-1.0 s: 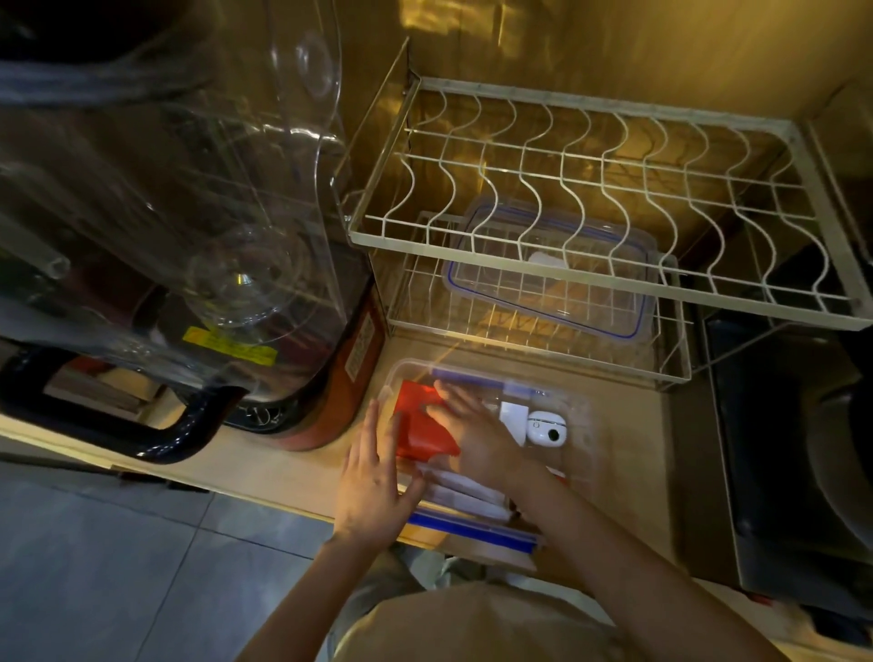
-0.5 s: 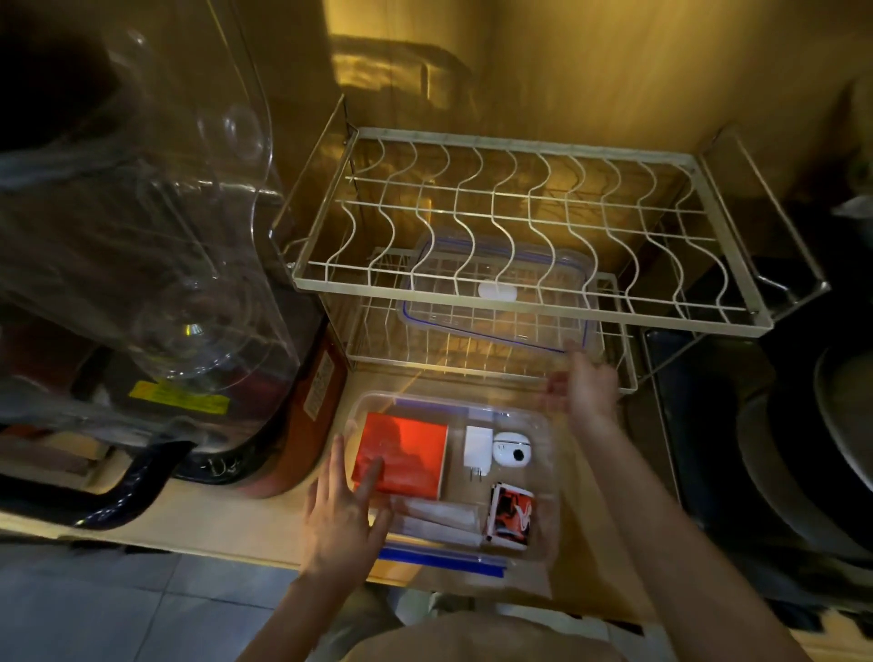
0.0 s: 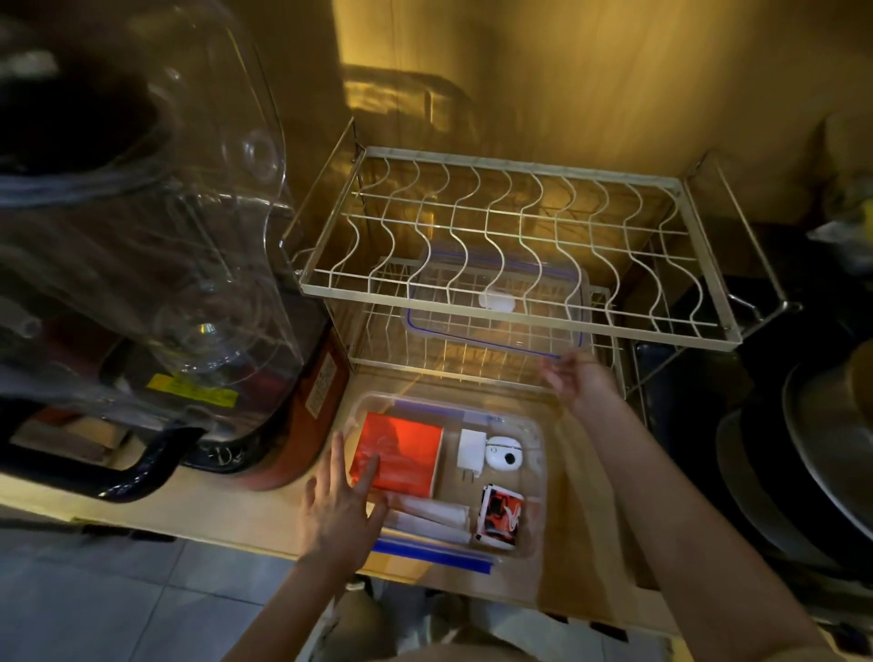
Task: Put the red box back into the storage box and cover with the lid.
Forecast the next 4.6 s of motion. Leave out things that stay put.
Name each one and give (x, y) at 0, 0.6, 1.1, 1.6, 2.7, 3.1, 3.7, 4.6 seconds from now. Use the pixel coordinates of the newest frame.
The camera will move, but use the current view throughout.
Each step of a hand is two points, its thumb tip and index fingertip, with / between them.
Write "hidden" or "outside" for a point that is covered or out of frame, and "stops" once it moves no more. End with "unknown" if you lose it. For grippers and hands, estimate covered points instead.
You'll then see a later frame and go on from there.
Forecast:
clear lid with blue rim: (498, 303) (475, 397) (451, 487) (439, 469) (439, 471) (441, 474) (441, 475) (441, 468)
left hand: (394, 489)/(376, 454) (369, 481)/(365, 444) (308, 453)/(366, 452) (343, 450)/(341, 430) (356, 448)/(338, 433) stops
right hand: (558, 356)/(558, 356) (568, 501)/(557, 484) (575, 480)/(568, 454) (541, 473)/(556, 450) (508, 443)/(509, 403) (429, 421)/(450, 412) (435, 409)/(449, 392) (435, 583)/(445, 506)

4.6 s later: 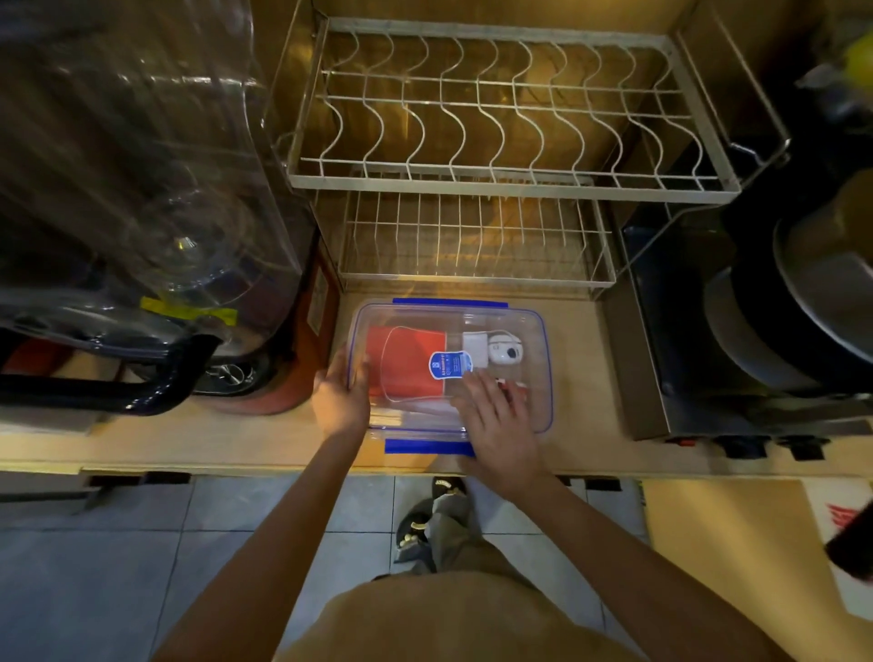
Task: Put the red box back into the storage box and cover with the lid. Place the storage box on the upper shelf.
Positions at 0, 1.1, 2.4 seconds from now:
red box: (405, 363) (405, 367) (409, 59)
clear lid with blue rim: (450, 367) (452, 369) (504, 28)
clear storage box with blue clips: (450, 378) (451, 380) (492, 108)
left hand: (363, 357)/(341, 348) (367, 362)/(351, 352) outside
right hand: (458, 466)/(460, 398) (526, 384)/(529, 384) (647, 21)/(640, 53)

